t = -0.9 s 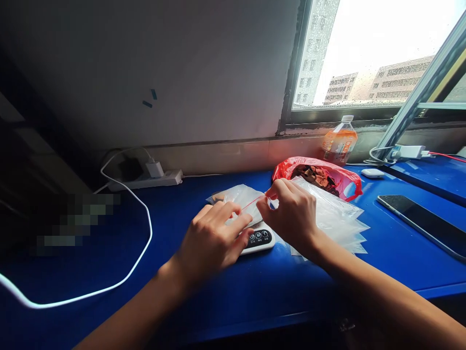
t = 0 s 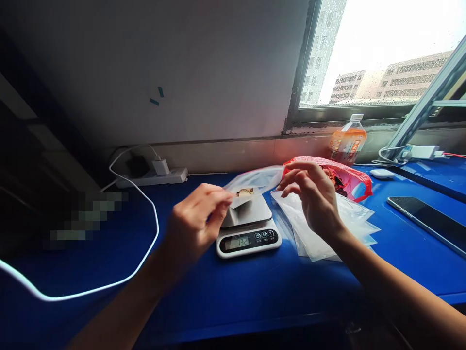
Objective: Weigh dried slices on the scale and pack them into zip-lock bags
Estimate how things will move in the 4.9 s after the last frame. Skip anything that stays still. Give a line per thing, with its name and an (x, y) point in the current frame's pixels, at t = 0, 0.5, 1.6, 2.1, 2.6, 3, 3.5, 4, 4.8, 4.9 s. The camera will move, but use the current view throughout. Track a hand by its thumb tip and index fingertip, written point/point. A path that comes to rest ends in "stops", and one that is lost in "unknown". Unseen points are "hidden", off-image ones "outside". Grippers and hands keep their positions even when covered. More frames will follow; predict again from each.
clear zip-lock bag: (251, 188) (241, 174) (392, 168) (327, 146) (340, 128) (256, 166) (245, 177) (255, 260) (266, 295) (275, 302)
left hand: (225, 202)/(233, 201) (212, 178)/(209, 181) (232, 208)/(233, 217) (220, 198)/(215, 211) (219, 200)/(214, 211) (218, 199)/(221, 202) (216, 186)/(207, 192) (236, 209)/(230, 209) (240, 222)/(235, 229) (245, 227)/(241, 233)

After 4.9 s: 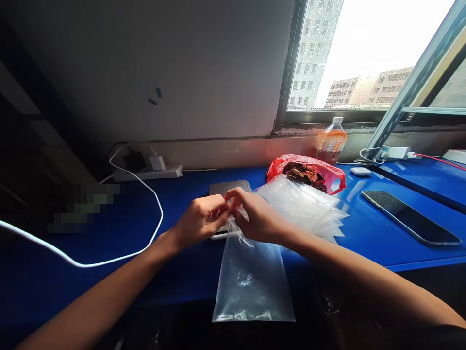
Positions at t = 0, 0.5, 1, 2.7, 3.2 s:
clear zip-lock bag: (253, 272) (247, 269) (233, 226) hidden hidden
left hand: (231, 212)/(228, 218) (230, 211)/(229, 217) (193, 188)/(198, 195) (210, 198)/(212, 201) (208, 196)/(209, 200)
right hand: (237, 212)/(227, 203) (237, 211)/(230, 199) (258, 178)/(263, 170) unknown

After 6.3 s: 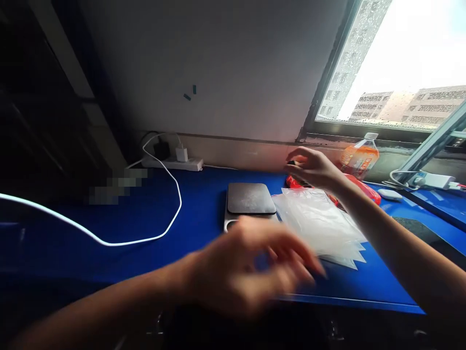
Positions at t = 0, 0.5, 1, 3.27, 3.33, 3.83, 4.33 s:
brown dried slices: (293, 164) (257, 193) stops
right hand: (286, 169)/(288, 164) (246, 170)/(247, 182) (304, 185)/(295, 182) unknown

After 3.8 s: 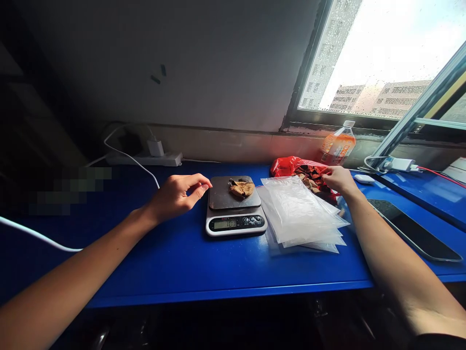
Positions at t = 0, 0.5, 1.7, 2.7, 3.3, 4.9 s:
clear zip-lock bag: (297, 209) (297, 209) (297, 209) (297, 209) (297, 209) (148, 214)
right hand: (324, 179)/(320, 178) (331, 168)/(324, 166) (288, 179)/(285, 180) (279, 186)/(276, 181) (283, 181)/(277, 180) (192, 194)/(189, 182)

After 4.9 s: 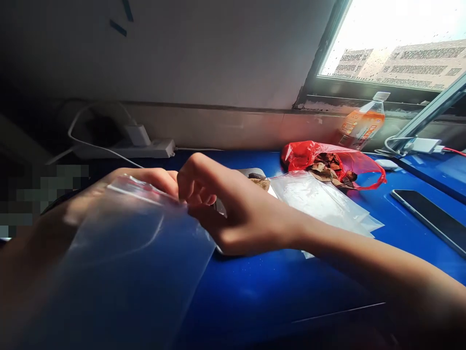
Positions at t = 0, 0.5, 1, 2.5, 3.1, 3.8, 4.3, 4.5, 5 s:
clear zip-lock bag: (127, 267) (155, 280) hidden (181, 228) (193, 229) (190, 219) (191, 214) (191, 207) (193, 206)
brown dried slices: (258, 182) (258, 182) (258, 182) (258, 182) (258, 182) (242, 185) (242, 180) (243, 175) (241, 184)
right hand: (199, 218)/(192, 202) (202, 223)/(180, 214) (240, 227)/(233, 217) (213, 254)/(194, 203) (245, 204)/(240, 184) (239, 184)/(238, 177) (241, 181)/(242, 185) (246, 173)/(239, 174) (242, 184)/(241, 185)

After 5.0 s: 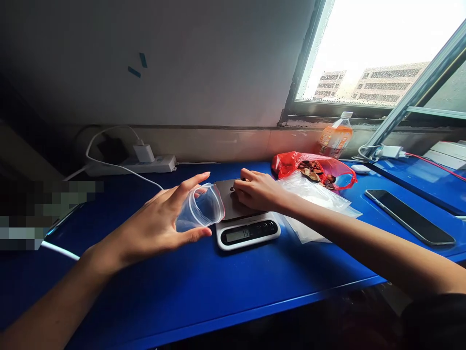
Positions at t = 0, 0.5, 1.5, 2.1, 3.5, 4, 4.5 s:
clear zip-lock bag: (199, 209) (199, 210) (198, 209) (194, 213) (213, 213) (245, 212) (247, 205)
brown dried slices: (237, 192) (238, 187) (251, 190) (208, 204) (227, 222) (256, 239) (255, 229)
left hand: (209, 230)/(206, 176) (214, 227)/(210, 177) (209, 226)/(207, 176) (219, 226)/(211, 180) (218, 224)/(215, 176) (229, 228)/(226, 214) (232, 220)/(228, 226)
right hand: (238, 192)/(237, 193) (242, 189)/(239, 190) (253, 188)/(251, 194) (209, 205)/(210, 215) (243, 195)/(256, 191) (266, 165)/(291, 183) (264, 165)/(277, 178)

